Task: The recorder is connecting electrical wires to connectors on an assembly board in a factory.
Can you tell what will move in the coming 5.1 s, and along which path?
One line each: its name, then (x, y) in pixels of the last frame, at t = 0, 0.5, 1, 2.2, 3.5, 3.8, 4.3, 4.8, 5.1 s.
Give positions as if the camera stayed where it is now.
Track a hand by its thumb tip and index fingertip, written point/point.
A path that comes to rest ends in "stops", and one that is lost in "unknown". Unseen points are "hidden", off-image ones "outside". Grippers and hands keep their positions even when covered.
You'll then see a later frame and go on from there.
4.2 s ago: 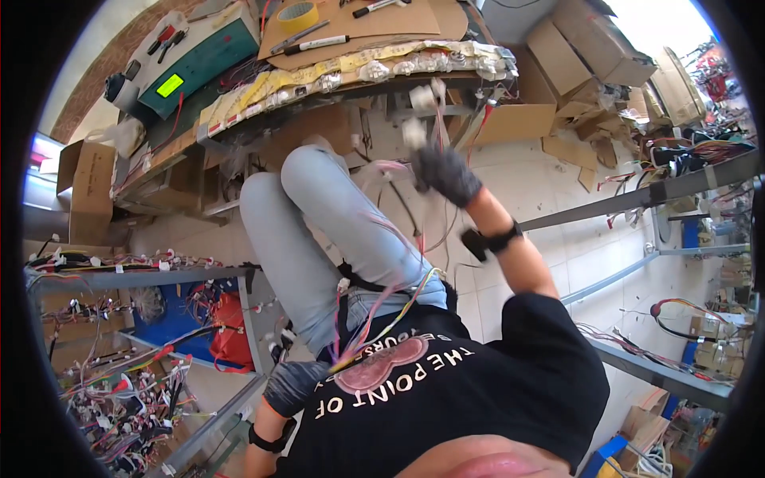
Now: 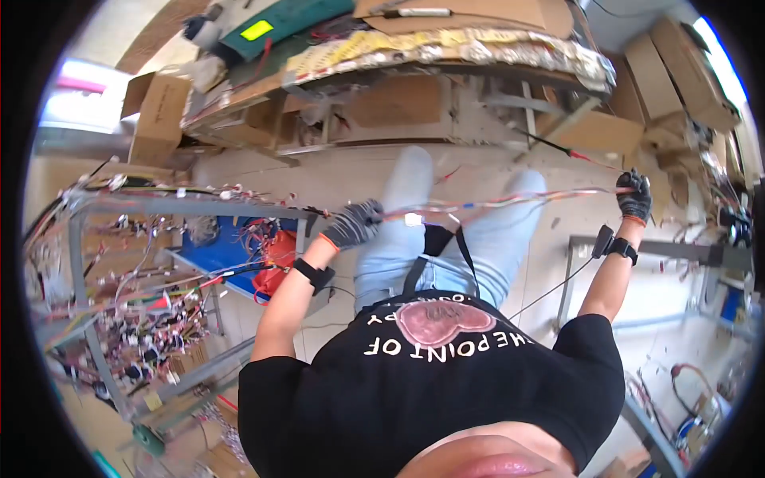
multicolored wire harness with white connectors: (490, 203) (472, 264) (403, 246) (329, 211) (356, 175) (354, 173) (342, 163) (347, 172) (350, 174)
left hand: (380, 224)/(381, 217) (362, 217)/(358, 208) (315, 189)/(322, 185) (323, 194)/(321, 183) (359, 156)/(361, 157) (361, 158)/(361, 159) (349, 159)/(353, 153) stops
right hand: (642, 177)/(637, 174) (680, 340)/(678, 324) (587, 232)/(575, 222) (325, 103)/(318, 99) (342, 97)/(337, 94) (341, 101)/(332, 96) (343, 79)/(342, 69) (346, 86)/(344, 82) (362, 85)/(363, 88)

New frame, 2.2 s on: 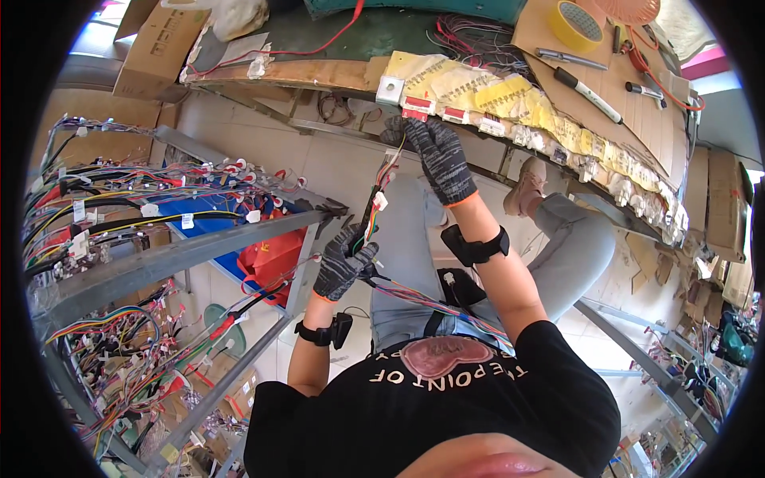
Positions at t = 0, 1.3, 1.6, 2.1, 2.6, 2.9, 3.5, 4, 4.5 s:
multicolored wire harness with white connectors: (388, 284) (426, 244) (424, 241) (425, 242) (424, 249) (421, 244) (430, 241) (449, 246) (467, 235)
left hand: (373, 246)/(371, 228) (424, 205)/(423, 202) (426, 208)/(421, 203) (418, 216)/(423, 205) (415, 212)/(422, 205) (417, 206)/(419, 208) (428, 207)/(427, 207) (445, 215)/(444, 212) (465, 212)/(461, 208)
right hand: (411, 133)/(400, 122) (445, 145)/(436, 134) (442, 151)/(430, 135) (478, 145)/(477, 125) (469, 148)/(467, 138) (478, 141)/(475, 142) (488, 134)/(481, 139) (494, 164)/(479, 160) (507, 150)/(478, 156)

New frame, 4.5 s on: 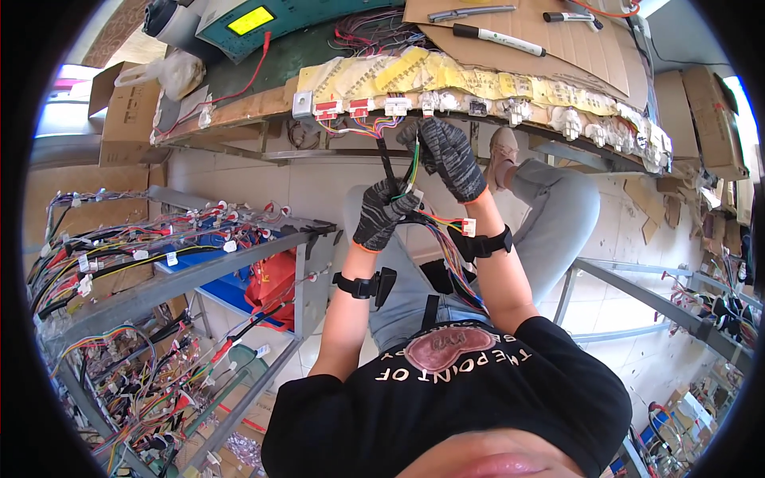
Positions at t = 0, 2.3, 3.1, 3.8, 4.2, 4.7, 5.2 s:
multicolored wire harness with white connectors: (418, 217) (455, 177) (476, 180) (486, 208) (500, 246) (483, 212) (519, 226)
left hand: (416, 196)/(412, 193) (455, 206)/(463, 199) (449, 222)/(455, 216) (525, 241)/(525, 229) (519, 257)/(518, 251) (477, 219)/(477, 206) (493, 214)/(511, 191)
right hand: (428, 122)/(405, 136) (492, 158)/(505, 150) (494, 155)/(487, 139) (546, 269)/(522, 277) (454, 294)/(449, 282) (532, 238)/(530, 240) (573, 211)/(577, 191)

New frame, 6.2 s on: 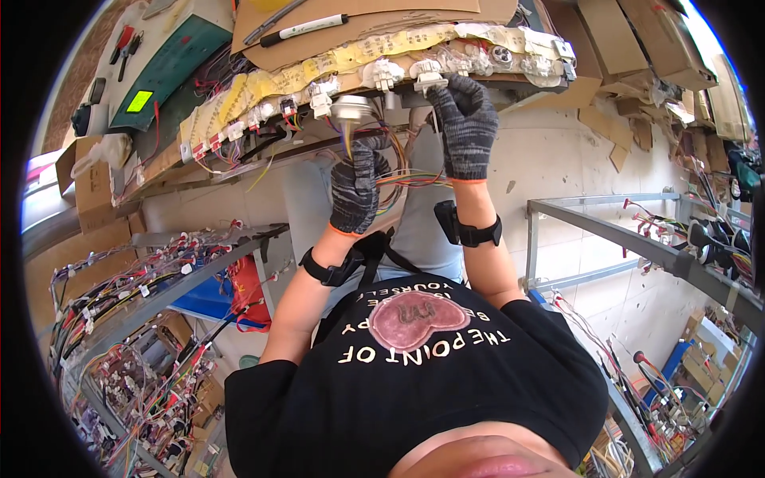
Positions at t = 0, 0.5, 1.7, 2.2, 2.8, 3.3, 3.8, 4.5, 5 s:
multicolored wire harness with white connectors: (392, 167) (392, 166) (382, 165) (369, 149) (384, 161) (373, 142) (383, 123) (434, 172) (452, 191)
left hand: (365, 147)/(383, 159) (397, 177)/(397, 151) (354, 146)/(342, 123) (327, 116)/(303, 77) (421, 190)/(417, 168) (446, 139)/(448, 121) (440, 116)/(442, 118) (505, 188)/(507, 192) (540, 198)/(543, 198)
right hand: (436, 90)/(446, 83) (389, 128)/(379, 115) (378, 109)/(391, 85) (471, 164)/(462, 164) (431, 193)/(432, 189) (458, 97)/(463, 85) (475, 157)/(472, 153) (527, 207)/(541, 186) (523, 212)/(474, 214)

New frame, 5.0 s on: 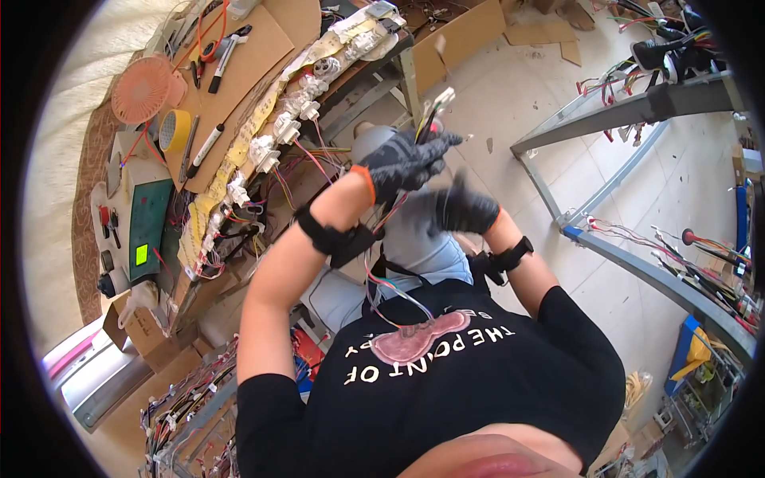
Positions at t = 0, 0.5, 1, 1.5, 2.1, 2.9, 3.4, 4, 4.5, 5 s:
multicolored wire harness with white connectors: (365, 197) (342, 192) (345, 184) (335, 182) (336, 178) (332, 179) (327, 185) (325, 180) (322, 183) (316, 186)
left hand: (448, 149)/(461, 146) (416, 161)/(425, 148) (436, 152)/(436, 147) (393, 148)/(399, 137) (399, 146)/(405, 135) (380, 126)/(376, 109) (370, 115)/(365, 99) (350, 128)/(388, 130) (357, 119)/(393, 126) (376, 150)/(372, 125)
right hand: (453, 171)/(412, 201) (448, 72)/(423, 81) (434, 39)/(417, 44) (417, 39)/(408, 45) (384, 79)/(387, 71) (387, 55)/(383, 66) (377, 65)/(374, 72) (378, 61)/(379, 72) (392, 66)/(405, 63) (348, 93)/(348, 104)

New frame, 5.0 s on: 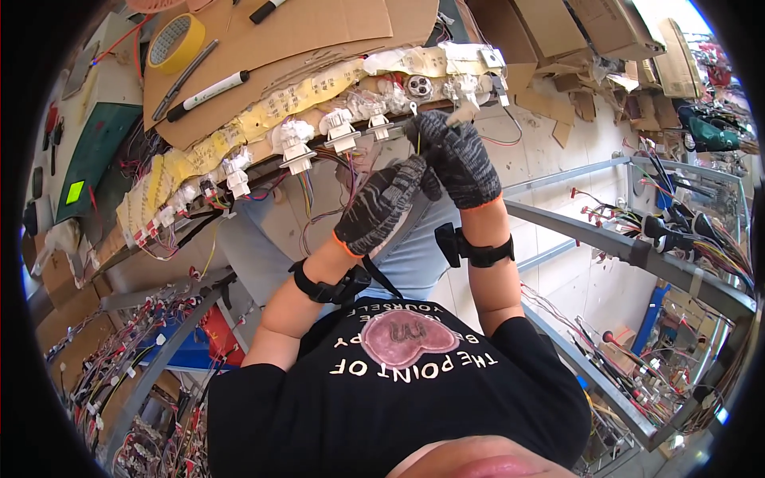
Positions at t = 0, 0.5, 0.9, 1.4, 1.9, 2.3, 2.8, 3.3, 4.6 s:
multicolored wire harness with white connectors: (335, 203) (331, 206) (334, 197) (351, 187) (332, 191) (332, 192) (315, 187) (320, 201) (315, 197)
left hand: (410, 191)/(423, 168) (423, 193)/(416, 151) (427, 186)/(434, 169) (296, 245)/(304, 237) (229, 200)/(229, 203) (214, 201)/(216, 211) (221, 222)/(223, 225) (171, 224)/(182, 207) (191, 208)/(178, 201)
right hand: (424, 126)/(412, 133) (439, 126)/(443, 101) (442, 104)/(442, 71) (434, 86)/(444, 67) (433, 80)/(439, 64) (427, 99)/(444, 58) (440, 93)/(448, 58) (439, 90)/(442, 54) (454, 83)/(444, 51)

